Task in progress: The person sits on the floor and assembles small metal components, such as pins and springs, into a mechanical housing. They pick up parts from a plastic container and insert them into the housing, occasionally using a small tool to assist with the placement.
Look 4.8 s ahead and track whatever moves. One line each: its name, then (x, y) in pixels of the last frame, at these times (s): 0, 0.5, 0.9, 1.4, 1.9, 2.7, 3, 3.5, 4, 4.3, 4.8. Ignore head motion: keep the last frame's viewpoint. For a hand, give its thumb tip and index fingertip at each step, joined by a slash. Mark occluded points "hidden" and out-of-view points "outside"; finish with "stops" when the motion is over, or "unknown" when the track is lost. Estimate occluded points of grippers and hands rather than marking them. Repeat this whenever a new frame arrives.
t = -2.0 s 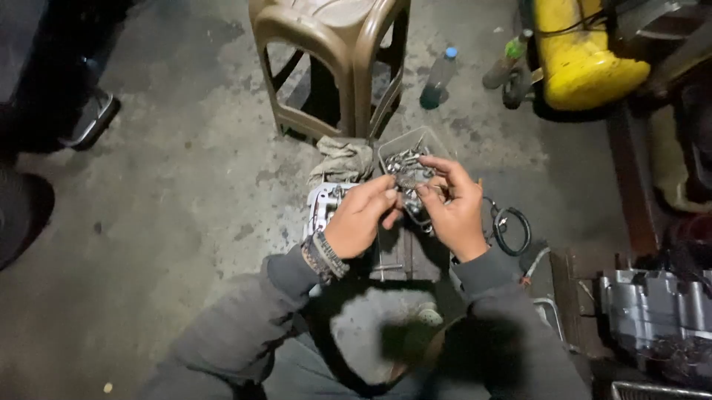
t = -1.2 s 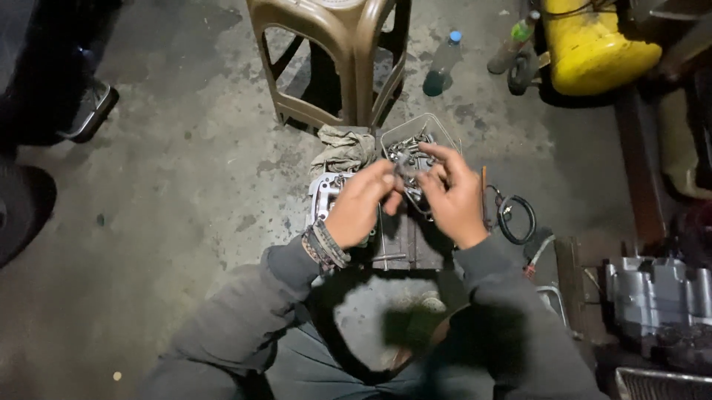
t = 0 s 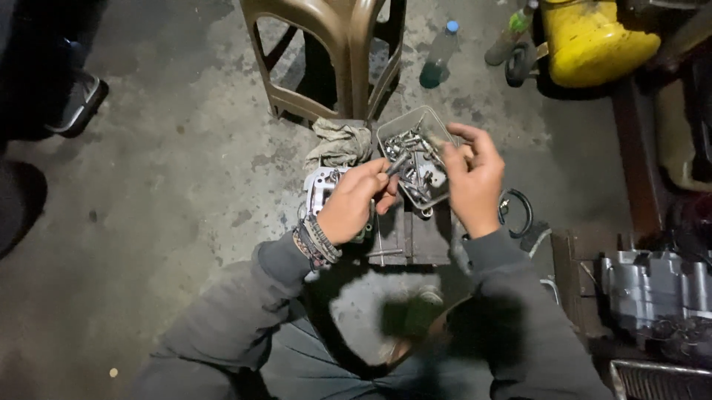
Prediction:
small metal pin: (395, 167) (410, 187) (403, 174) (389, 154) (391, 155) (397, 165) (390, 162) (400, 167) (404, 174) (400, 170) (403, 179)
small wire brush: (454, 148) (435, 164) (420, 169) (420, 159) (432, 159) (438, 159) (433, 149) (433, 160) (460, 151) (429, 165) (439, 159)
left hand: (387, 179)/(398, 193) (399, 185)/(407, 187) (407, 184)/(411, 194) (383, 167)/(398, 185) (385, 169)/(401, 182) (394, 176)/(406, 194) (387, 175)/(395, 194) (395, 179)/(402, 200) (394, 181)/(403, 198) (390, 180)/(400, 188) (391, 188)/(397, 189)
right hand: (450, 146)/(451, 129) (427, 169)/(429, 171) (428, 168)/(414, 156) (420, 160)/(416, 153) (437, 159)/(427, 156) (433, 161)/(428, 138) (438, 149)/(428, 131) (428, 160)/(429, 140) (462, 151)/(458, 132) (429, 162)/(421, 148) (446, 153)/(430, 145)

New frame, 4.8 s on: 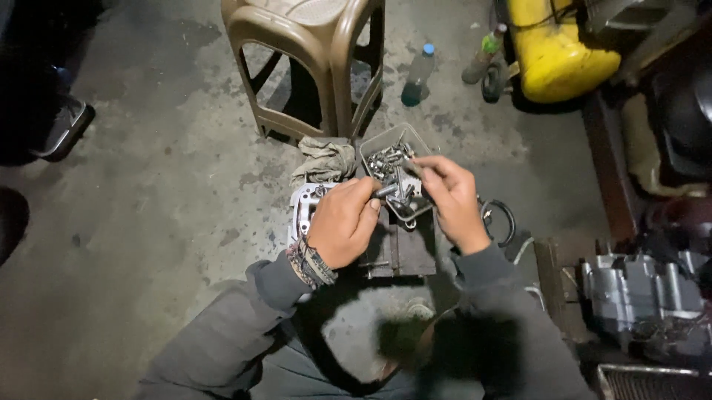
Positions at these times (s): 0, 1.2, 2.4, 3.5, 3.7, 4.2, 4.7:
small metal pin: (385, 191) (380, 184) (370, 171) (393, 191) (394, 188) (372, 163) (384, 169)
small wire brush: (418, 171) (403, 187) (403, 176) (413, 170) (416, 173) (406, 169) (393, 184)
left hand: (374, 200)/(380, 201) (371, 191)/(381, 203) (364, 184)/(373, 198) (385, 200)/(396, 203) (385, 193)/(398, 204) (367, 178)/(377, 179) (368, 182)/(389, 188)
right hand: (425, 165)/(410, 159) (403, 187)/(399, 167) (405, 181)/(405, 163) (398, 179)/(400, 186) (402, 177)/(401, 180) (410, 171)/(407, 159) (391, 180)/(392, 164)

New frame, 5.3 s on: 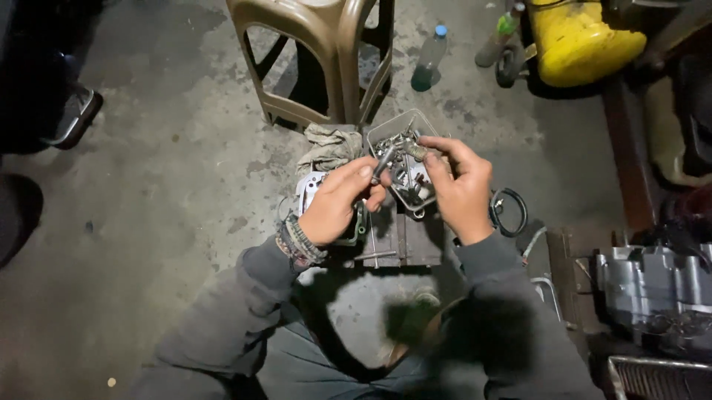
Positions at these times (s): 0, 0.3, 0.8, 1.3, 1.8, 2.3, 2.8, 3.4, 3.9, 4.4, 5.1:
small wire brush: (425, 154) (427, 153) (415, 168) (415, 159) (424, 149) (425, 152) (431, 151) (408, 162) (402, 168) (393, 166) (408, 156)
left hand: (371, 168)/(393, 182) (367, 169)/(387, 180) (373, 171)/(389, 184) (374, 176)/(387, 183) (362, 171)/(381, 186) (365, 173)/(385, 185) (368, 176)/(384, 188) (372, 181)/(383, 192) (379, 175)/(391, 186) (363, 171)/(373, 184) (370, 167)/(377, 168)
right hand: (430, 156)/(421, 140) (433, 155)/(426, 142) (417, 167)/(411, 153) (416, 158)/(414, 149) (430, 149)/(425, 140) (428, 153)/(425, 139) (433, 151)/(431, 135) (407, 162)/(409, 144) (404, 169)/(403, 154) (392, 166)/(399, 152) (407, 154)/(411, 137)

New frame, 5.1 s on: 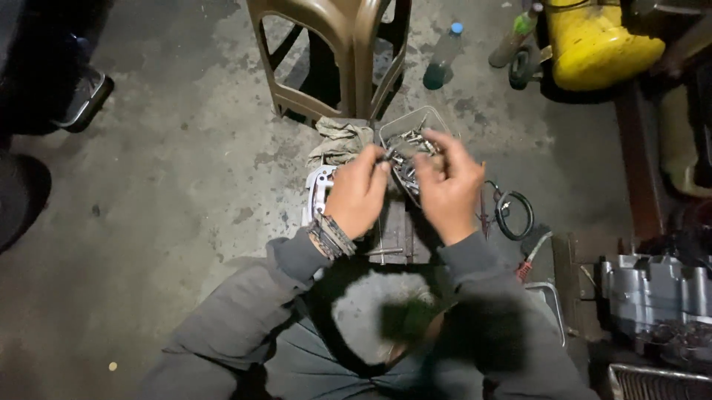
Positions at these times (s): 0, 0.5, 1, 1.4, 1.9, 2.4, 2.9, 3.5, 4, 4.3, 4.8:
small metal pin: (386, 156) (389, 156) (379, 148) (400, 172) (393, 185) (381, 199) (384, 209) stops
small wire brush: (421, 154) (419, 152) (433, 144) (426, 170) (432, 191) (415, 209) (415, 215) (414, 203) (412, 214) (424, 212) (392, 230)
left hand: (382, 164)/(389, 165) (378, 162)/(393, 168) (371, 160)/(385, 165) (394, 176)/(402, 187) (383, 192)/(398, 198) (374, 205)/(388, 210) (377, 213)/(391, 218) (373, 217)/(384, 225) (374, 217)/(387, 223) (370, 217)/(383, 223) (371, 216)/(377, 223)
right hand: (419, 152)/(424, 135) (415, 150)/(422, 133) (427, 145)/(429, 131) (416, 168)/(423, 149) (428, 190)/(436, 177) (418, 214)/(425, 203) (410, 217)/(418, 208) (414, 206)/(424, 199) (412, 218)/(417, 212) (425, 210)/(429, 206) (395, 230)/(397, 228)

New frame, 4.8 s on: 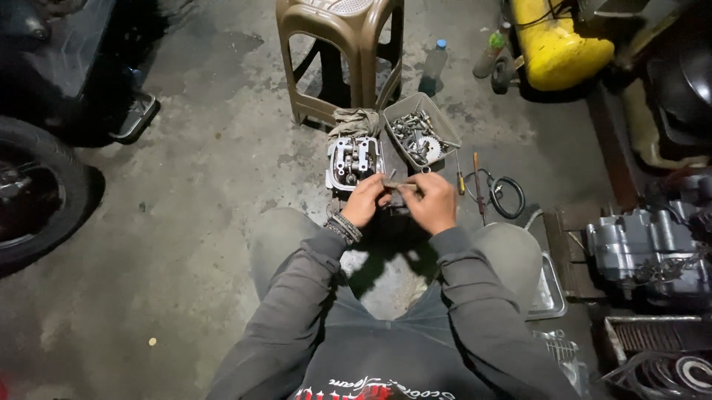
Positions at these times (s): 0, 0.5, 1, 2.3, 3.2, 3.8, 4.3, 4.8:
small metal pin: (390, 177) (393, 179) (389, 175) (389, 184) (394, 192) (398, 176) stops
small wire brush: (400, 186) (424, 163) (396, 185) (411, 182) (412, 175) (399, 185) (416, 170) (430, 168)
left hand: (383, 181)/(388, 186) (389, 180)/(396, 194) (385, 182)/(390, 188) (390, 197)/(393, 196) (400, 209)/(396, 204) (393, 188)/(392, 196) (387, 185)/(388, 192) (394, 189)/(390, 195)
right hand: (403, 185)/(405, 184) (426, 164)/(426, 176) (400, 186)/(412, 198) (410, 180)/(421, 193) (400, 184)/(403, 185) (407, 185)/(410, 204) (421, 174)/(423, 189) (434, 172)/(429, 188)

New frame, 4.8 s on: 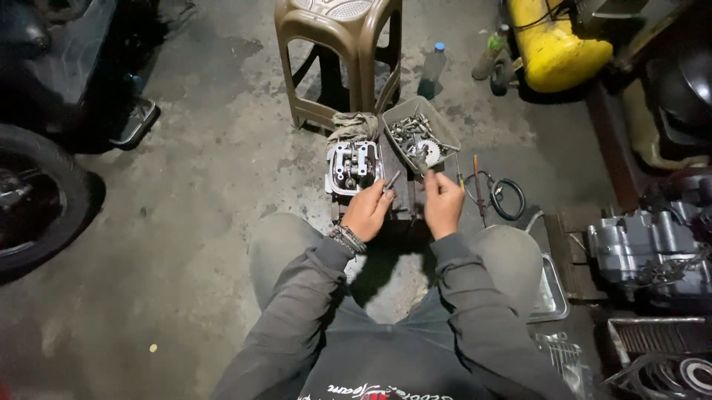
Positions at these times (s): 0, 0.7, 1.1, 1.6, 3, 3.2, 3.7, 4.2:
small metal pin: (393, 181) (401, 195) (387, 178) (386, 184) stops
small wire brush: (427, 171) (405, 175) (406, 178) (410, 187) (402, 190) (414, 176) (402, 187) (403, 182)
left hand: (391, 192)/(387, 198) (402, 204)/(399, 200) (391, 189)/(386, 187) (394, 196)/(380, 192) (394, 194)/(386, 194) (389, 189)/(384, 192) stops
right hand: (431, 175)/(426, 191) (407, 181)/(401, 183) (413, 178)/(410, 179) (415, 185)/(410, 184) (409, 186)/(410, 196) (417, 176)/(419, 184) (409, 185)/(408, 194) (413, 179)/(416, 191)

